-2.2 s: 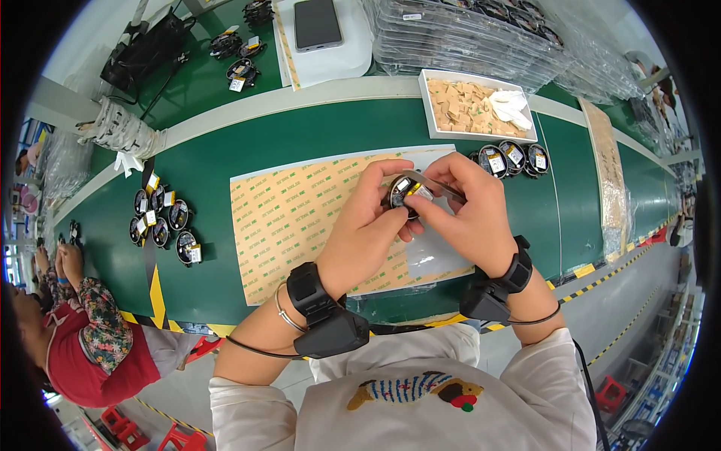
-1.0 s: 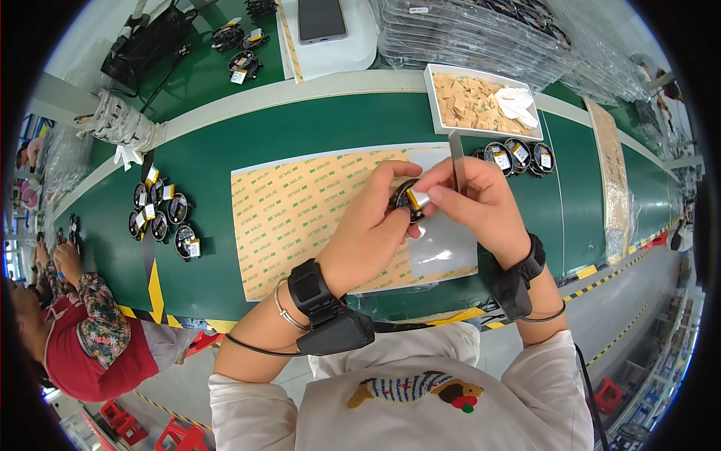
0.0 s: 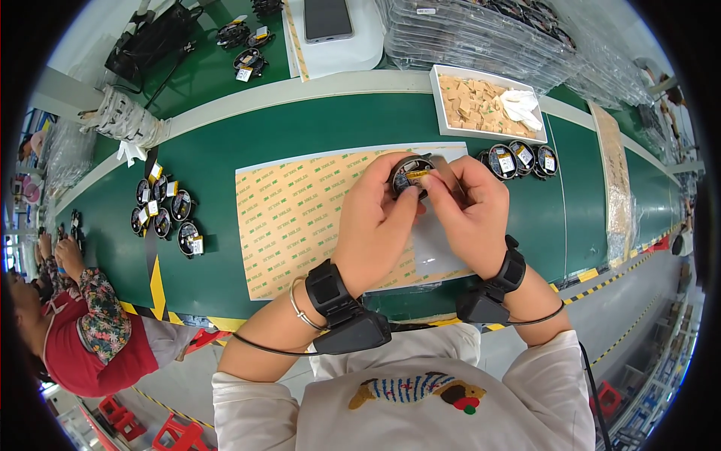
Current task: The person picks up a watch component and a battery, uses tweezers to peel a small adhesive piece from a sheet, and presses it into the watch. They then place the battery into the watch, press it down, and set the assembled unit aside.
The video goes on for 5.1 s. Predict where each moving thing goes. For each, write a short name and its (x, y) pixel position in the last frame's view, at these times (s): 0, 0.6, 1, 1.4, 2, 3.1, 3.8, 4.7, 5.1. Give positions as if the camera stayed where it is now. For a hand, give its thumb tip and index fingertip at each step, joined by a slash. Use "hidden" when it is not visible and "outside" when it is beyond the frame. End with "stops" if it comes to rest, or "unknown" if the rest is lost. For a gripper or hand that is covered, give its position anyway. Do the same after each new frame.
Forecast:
metal tweezers: (448, 180) (464, 166) (453, 189) (463, 175) (565, 144) (479, 168) (485, 170) (481, 177) (489, 172)
round black watch case with battery: (411, 178) (424, 203) (418, 213) (422, 198) (542, 156) (547, 163) stops
round black watch case with battery: (190, 239) (190, 239) (190, 239) (190, 239) (190, 239) (380, 162) (422, 177) (384, 157) (416, 194)
left hand: (416, 188)/(418, 168) (432, 215)/(419, 212) (431, 224)/(412, 225) (424, 217)/(422, 201) (191, 246)/(182, 222) (379, 134)/(393, 138) (408, 155)/(429, 152) (382, 163)/(390, 138) (406, 202)/(427, 185)
right hand: (428, 183)/(438, 185) (431, 201)/(443, 191) (421, 212)/(442, 214) (439, 187)/(443, 184) (551, 150)/(554, 161) (477, 158)/(459, 162) (459, 173)/(462, 161) (461, 182)/(463, 177) (467, 177)/(470, 170)

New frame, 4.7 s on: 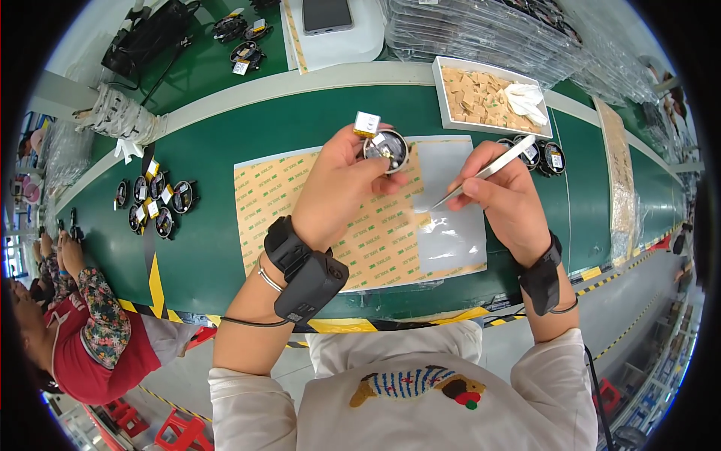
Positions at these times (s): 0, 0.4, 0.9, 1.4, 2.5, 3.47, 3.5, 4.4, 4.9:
metal tweezers: (486, 173) (493, 168) (492, 200) (532, 142) (463, 193) (479, 177) (479, 178) (460, 159) (600, 147)
round black watch case with battery: (385, 151) (418, 189) (411, 185) (415, 182) (423, 186) (426, 180) (425, 180) (433, 199) (573, 158)
left hand: (383, 158)/(391, 131) (408, 198)/(430, 180) (418, 183)/(425, 176) (406, 182)/(430, 166) (421, 180)/(436, 168) (424, 188)/(431, 169) (424, 189)/(431, 169) (440, 214)/(432, 204) (191, 193)/(188, 169)
right hand: (465, 177)/(467, 172) (471, 172)/(474, 165) (456, 191)/(458, 182) (507, 137)/(507, 129) (439, 186)/(450, 172) (432, 188)/(448, 190) (431, 188)/(447, 190) (430, 198)/(452, 191) (574, 147)/(578, 160)

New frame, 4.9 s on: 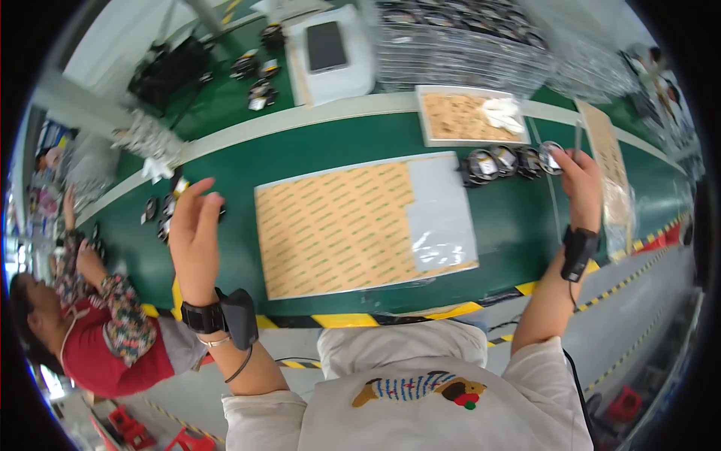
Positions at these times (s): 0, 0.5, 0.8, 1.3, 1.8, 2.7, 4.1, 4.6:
metal tweezers: (578, 143) (577, 126) (502, 157) (461, 180) (472, 173) (469, 181) (429, 208) (442, 197)
round black watch case with battery: (551, 158) (535, 160) stops
round black watch case with battery: (196, 228) (196, 228) (224, 194) (375, 160) (407, 187) (406, 196) (412, 201) (411, 192)
left hand: (219, 206)/(217, 187) (195, 225)/(186, 223) (223, 187)/(224, 178) (368, 157)/(378, 148) (395, 183)/(407, 171) (406, 196)/(412, 184) (411, 195)/(420, 184) (404, 187)/(416, 178)
right hand: (553, 148)/(559, 159) (559, 140)/(556, 145) (498, 151)/(479, 162) (437, 189)/(440, 185) (453, 178)/(454, 171) (444, 188)/(446, 178) (435, 201)/(419, 187) (429, 202)/(433, 195)

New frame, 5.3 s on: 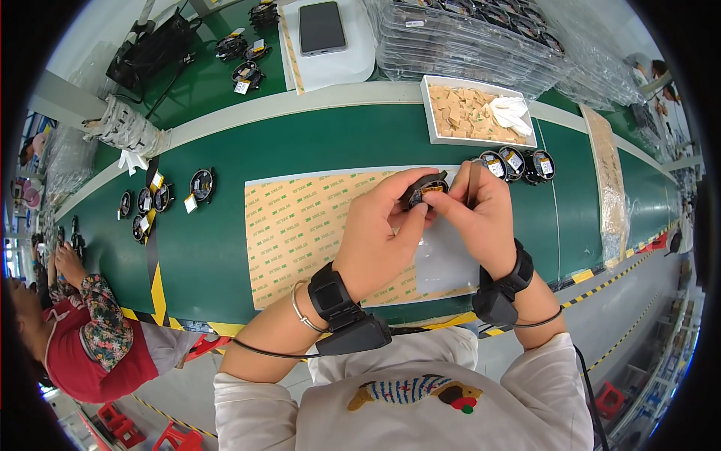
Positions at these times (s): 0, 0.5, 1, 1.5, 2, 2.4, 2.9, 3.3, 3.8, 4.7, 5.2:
metal tweezers: (473, 185) (450, 177) (448, 181) (555, 144) (558, 144) (495, 177) (474, 178) (477, 180) (467, 179) (477, 194) (475, 187)
round black watch case with battery: (426, 192) (425, 216) (424, 213) (528, 161) (523, 161) stops
round black watch case with battery: (202, 184) (202, 184) (202, 184) (202, 184) (239, 163) (411, 172) (415, 188) (367, 158) (377, 164) (404, 194) (402, 192)
left hand: (418, 204)/(430, 169) (429, 228)/(420, 223) (427, 228)/(425, 217) (275, 171)/(262, 161) (241, 168)/(231, 158) (397, 177)/(405, 158) (400, 194)/(410, 166) (370, 164)/(372, 141) (382, 172)/(381, 149) (409, 197)/(414, 182) (401, 200)/(415, 178)
right hand: (430, 200)/(445, 195) (430, 219)/(443, 208) (420, 212)/(442, 213) (535, 153)/(534, 156) (543, 146)/(536, 144) (482, 170)/(474, 169) (449, 183)/(456, 171) (447, 191)/(452, 180) (437, 185)/(442, 175) (448, 196)/(450, 185) (451, 191)/(452, 181)

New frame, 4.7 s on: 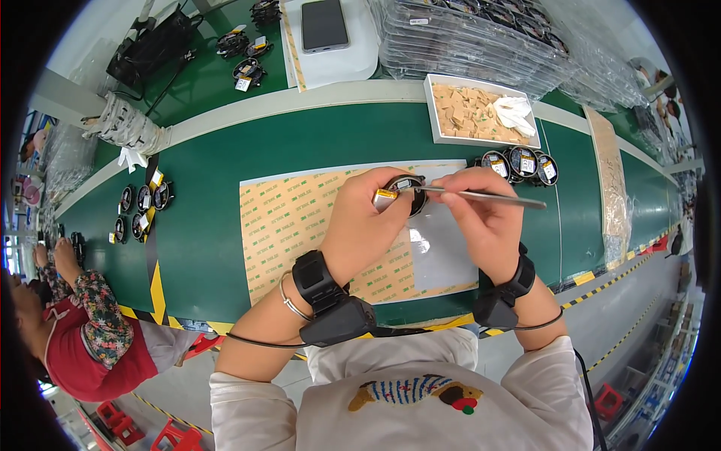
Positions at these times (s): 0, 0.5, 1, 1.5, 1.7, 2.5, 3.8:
metal tweezers: (480, 195) (477, 188) (534, 138) (439, 191) (445, 182) (465, 182) (471, 185)
round black watch case with battery: (406, 194) (404, 192) (410, 186) (419, 195) (415, 189) (418, 187) (431, 220)
left hand: (411, 198)/(416, 182) (403, 200)/(417, 178) (412, 203)/(415, 164) (414, 217)/(427, 172) (419, 206)/(426, 166) (415, 185)/(425, 166) (442, 239)/(433, 231)
right hand: (451, 197)/(453, 186) (453, 191)/(455, 181) (509, 134)/(510, 127) (426, 204)/(426, 190) (433, 204)/(437, 192) (427, 200)/(437, 199) (433, 226)/(447, 211)

